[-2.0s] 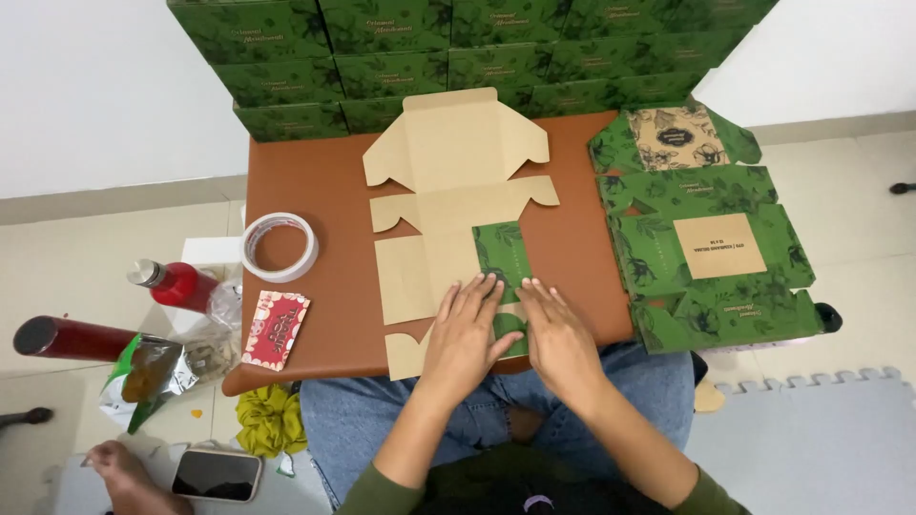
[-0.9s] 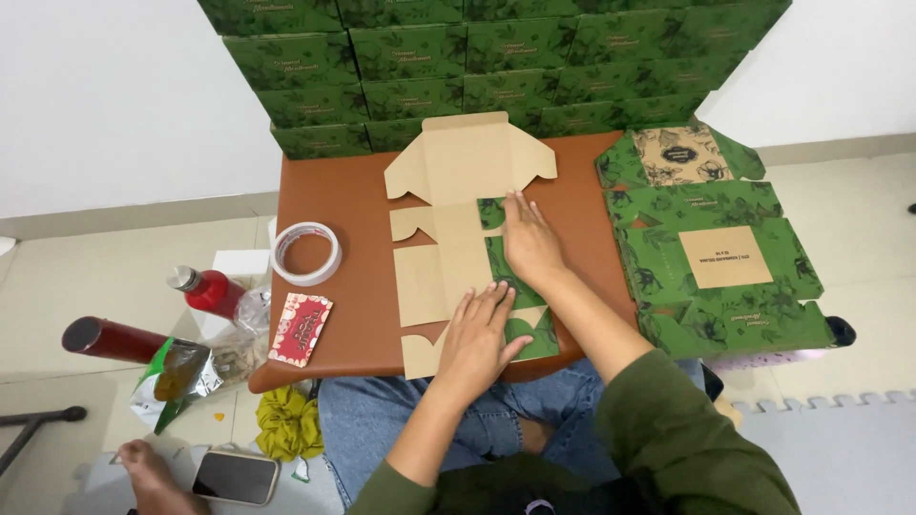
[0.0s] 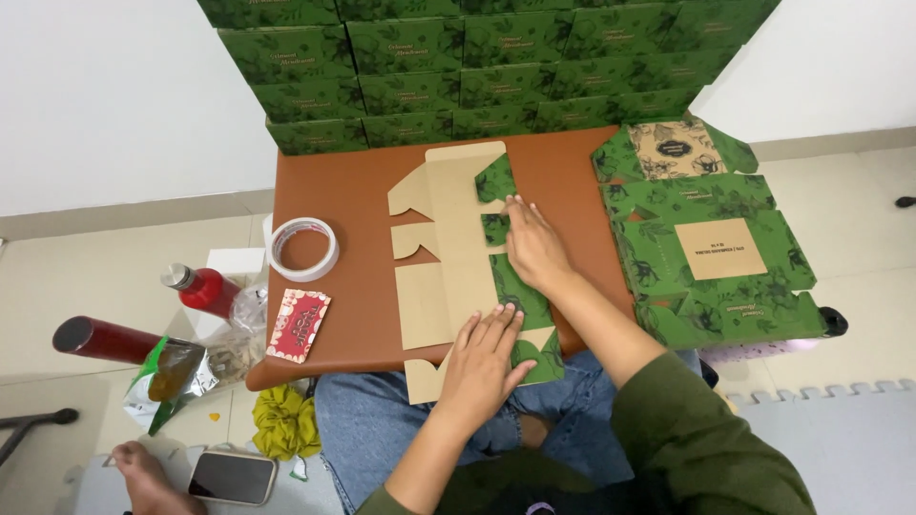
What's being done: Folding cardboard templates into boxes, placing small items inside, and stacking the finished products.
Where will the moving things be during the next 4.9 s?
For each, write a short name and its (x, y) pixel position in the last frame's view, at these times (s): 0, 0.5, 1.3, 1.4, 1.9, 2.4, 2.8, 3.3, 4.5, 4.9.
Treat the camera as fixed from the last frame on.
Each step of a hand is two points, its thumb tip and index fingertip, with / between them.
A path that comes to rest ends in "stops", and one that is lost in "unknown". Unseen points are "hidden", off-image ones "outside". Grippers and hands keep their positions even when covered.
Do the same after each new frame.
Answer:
green floral cardboard box: (472, 269) (475, 271) (486, 255) (486, 256) (488, 249) (491, 246) (493, 243) (491, 244) (500, 241) (499, 241)
left hand: (531, 361)/(517, 312) (534, 364)/(518, 316) (541, 336)/(529, 291) (542, 335)/(530, 290) (529, 321)/(522, 285) (456, 373)/(424, 336) (536, 384)/(497, 327) (514, 316)/(494, 274) (484, 282)/(478, 247) (488, 264)/(466, 228)
right hand: (518, 233)/(510, 210) (497, 185)/(494, 163) (507, 168)/(512, 143) (508, 167)/(513, 143) (550, 302)/(535, 269) (530, 344)/(524, 306) (529, 345)/(523, 306) (528, 338)/(519, 302) (531, 337)/(503, 304) (529, 340)/(504, 308)

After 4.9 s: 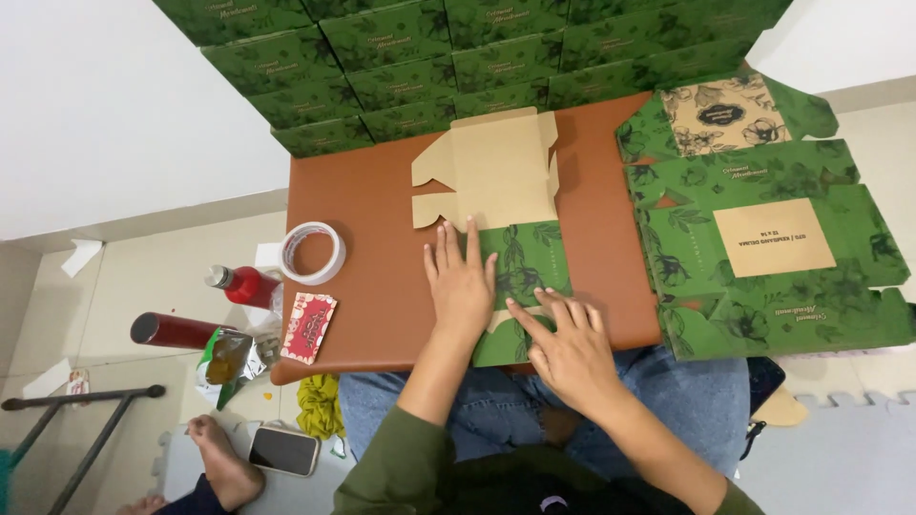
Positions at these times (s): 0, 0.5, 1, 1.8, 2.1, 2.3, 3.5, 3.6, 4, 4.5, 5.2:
green floral cardboard box: (504, 233) (506, 235) (509, 237) (512, 236) (511, 237) (509, 235) (489, 263) (488, 268) (485, 263) (477, 270) (463, 272)
left hand: (496, 256)/(471, 220) (494, 255)/(490, 210) (487, 231)/(475, 186) (470, 208)/(465, 198) (464, 221)/(461, 169) (461, 212)/(468, 166) (408, 263)/(387, 241) (404, 285)/(377, 267) (393, 300)/(368, 278) (516, 311)/(515, 312) (510, 314)/(516, 319)
right hand: (537, 339)/(510, 306) (538, 338)/(511, 307) (538, 338)/(507, 304) (536, 337)/(506, 302) (537, 340)/(509, 304) (536, 339)/(506, 305) (607, 282)/(585, 224) (605, 268)/(590, 205) (599, 229)/(599, 166) (624, 327)/(613, 322) (554, 319)/(552, 332)

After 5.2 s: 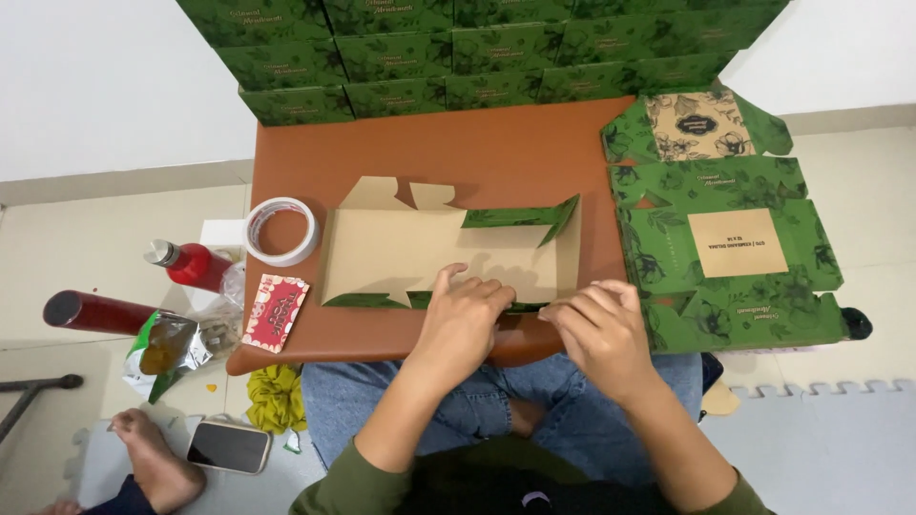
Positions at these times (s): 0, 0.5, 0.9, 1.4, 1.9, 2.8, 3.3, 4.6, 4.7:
green floral cardboard box: (458, 255) (471, 254) (503, 229) (486, 268) (488, 256) (492, 252) (496, 251) (497, 241) (501, 242)
left hand: (503, 299)/(508, 305) (533, 327)/(534, 332) (436, 307)/(448, 259) (443, 397)/(443, 389) (446, 364)/(438, 365) (473, 344)/(470, 336) (472, 339)/(468, 331) (455, 356)/(428, 309) (485, 374)/(458, 314)
right hand: (548, 306)/(546, 319) (627, 266)/(606, 252) (618, 339)/(616, 328) (534, 355)/(505, 335) (502, 341)/(504, 335) (560, 323)/(528, 302) (548, 317)/(529, 312) (556, 303)/(534, 272) (519, 337)/(517, 300)

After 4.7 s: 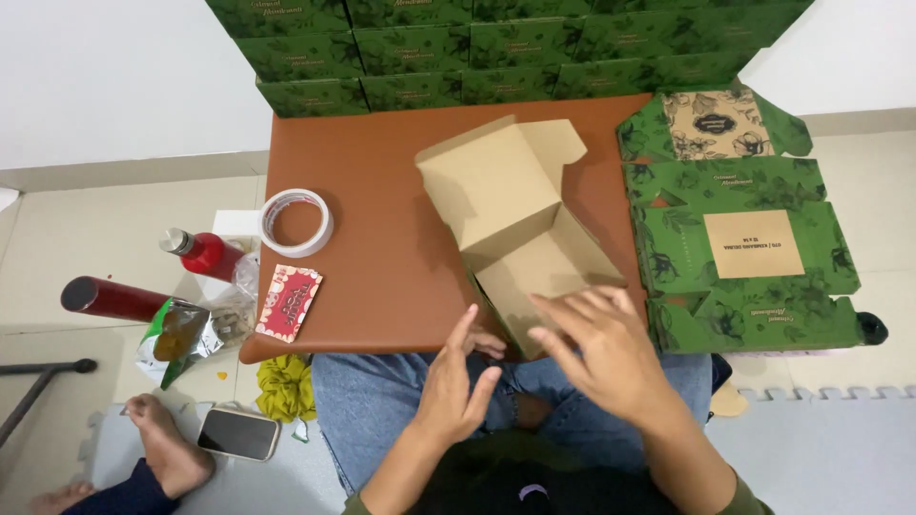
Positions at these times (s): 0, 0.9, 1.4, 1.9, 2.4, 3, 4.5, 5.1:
red patterned card: (288, 302) (288, 302) (288, 302) (288, 302) (288, 302) (288, 302) (286, 291) (502, 346)
left hand: (497, 368)/(473, 308) (503, 313)/(510, 315) (475, 304)/(473, 303) (492, 302)/(495, 301) (494, 310)/(497, 309) (495, 314)/(491, 315) (275, 316)/(271, 310) (493, 336)/(498, 335)
right hand: (535, 333)/(533, 295) (541, 335)/(538, 321) (541, 335)/(536, 321) (540, 337)/(534, 323) (538, 342)/(531, 330) (537, 345)/(529, 330) (525, 350)/(508, 332) (526, 355)/(514, 336)

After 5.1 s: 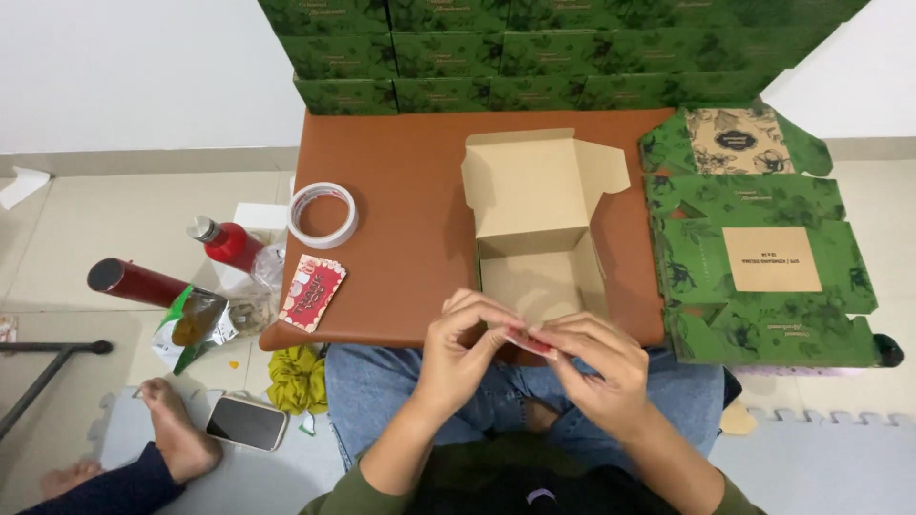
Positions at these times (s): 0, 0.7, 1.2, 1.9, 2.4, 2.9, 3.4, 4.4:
green floral cardboard box: (535, 236) (529, 227) (538, 229) (556, 265) (557, 275) (549, 280) (550, 277) (523, 193)
red patterned card: (528, 340) (519, 262) (535, 261) (535, 261) hidden hidden hidden hidden
left hand: (515, 332)/(520, 332) (497, 299)/(503, 282) (496, 250)/(497, 251) (484, 239)/(474, 212) (478, 298)/(479, 237) (480, 326)/(479, 263) (492, 331)/(493, 315) (456, 261)/(463, 230)
right hand: (547, 353)/(537, 333) (534, 262)/(546, 282) (579, 193)/(585, 194) (629, 266)/(640, 220) (621, 297)/(614, 246) (619, 319)/(604, 264) (612, 331)/(612, 310) (582, 262)/(588, 231)

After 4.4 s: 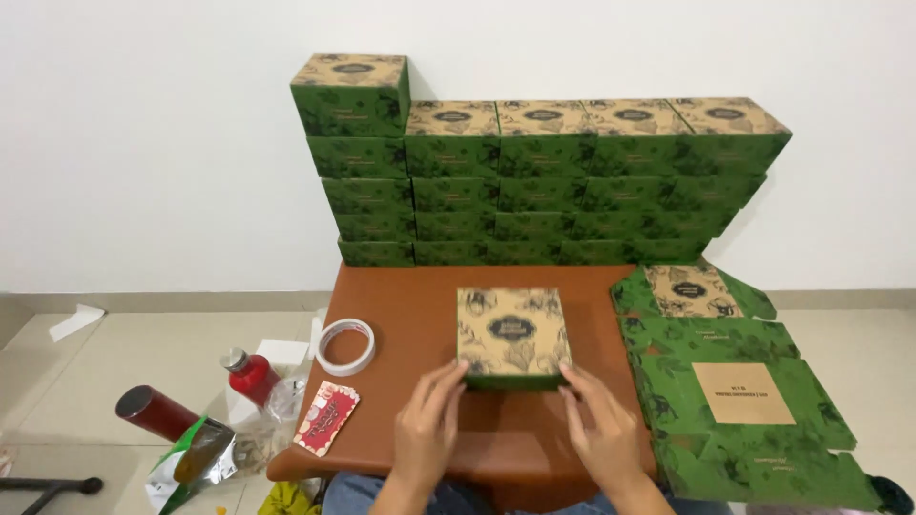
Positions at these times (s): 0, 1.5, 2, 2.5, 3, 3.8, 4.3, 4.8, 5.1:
green floral cardboard box: (512, 336) (458, 90) (458, 90) hidden hidden hidden hidden hidden hidden
left hand: (458, 392)/(464, 365) (435, 181)/(419, 119) (519, 422)/(508, 379) (543, 431)/(531, 384) (541, 430)/(529, 385) (542, 436)/(527, 389) stops
right hand: (567, 397)/(567, 369) (495, 175)/(495, 125) (544, 428)/(553, 382) (560, 431)/(565, 393) (559, 434)/(566, 397) (678, 475)/(704, 438) (692, 468)/(697, 435) (726, 457)/(733, 464) (761, 460)/(759, 460)

